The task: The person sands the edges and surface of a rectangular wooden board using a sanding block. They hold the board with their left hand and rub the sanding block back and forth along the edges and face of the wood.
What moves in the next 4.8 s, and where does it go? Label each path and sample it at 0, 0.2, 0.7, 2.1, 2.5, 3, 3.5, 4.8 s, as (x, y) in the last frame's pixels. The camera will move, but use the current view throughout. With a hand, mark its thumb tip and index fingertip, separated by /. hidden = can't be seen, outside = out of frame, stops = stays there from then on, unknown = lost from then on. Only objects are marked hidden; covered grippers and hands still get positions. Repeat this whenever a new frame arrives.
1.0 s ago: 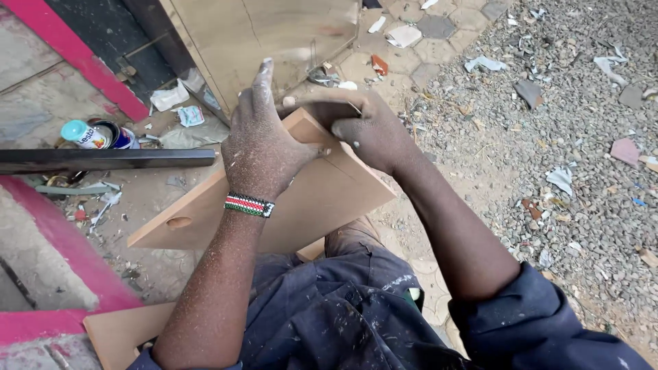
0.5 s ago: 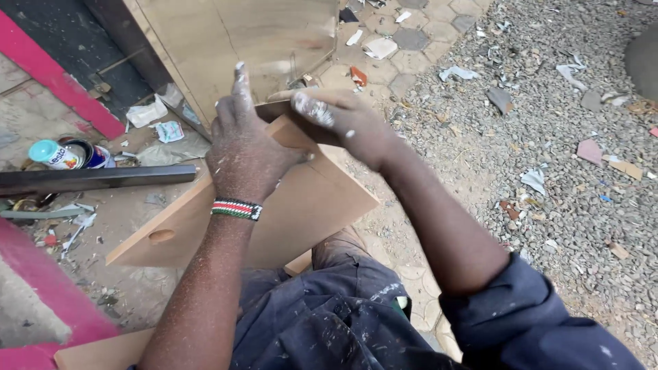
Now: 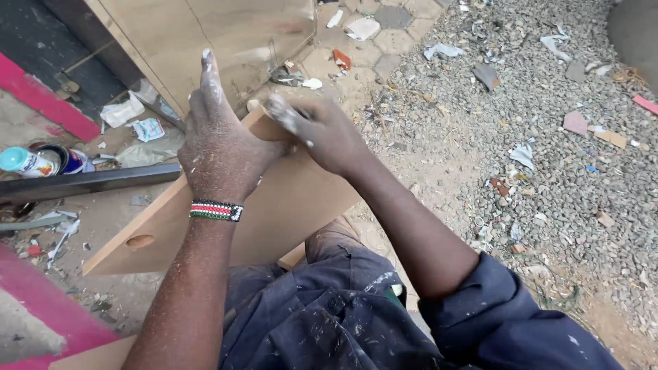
rectangular wooden board with round holes: (245, 208) (244, 203) (237, 202) (250, 210) (240, 205) (264, 199) (235, 213) (233, 201)
dark sandpaper sanding block: (283, 119) (302, 132) (270, 118) (333, 157) (352, 185) (364, 192) (342, 196) (335, 193)
left hand: (296, 128)/(203, 54) (293, 149)/(191, 56) (278, 122)/(194, 54) (297, 159)/(203, 67) (275, 156)/(233, 110) (272, 145)/(253, 115) (316, 176)/(318, 181) (318, 163)/(311, 171)
right hand: (275, 104)/(305, 123) (297, 126)/(309, 143) (275, 120)/(255, 101) (327, 150)/(330, 167) (352, 191)/(340, 181) (361, 197)/(355, 177) (339, 201)/(330, 177) (334, 198)/(329, 171)

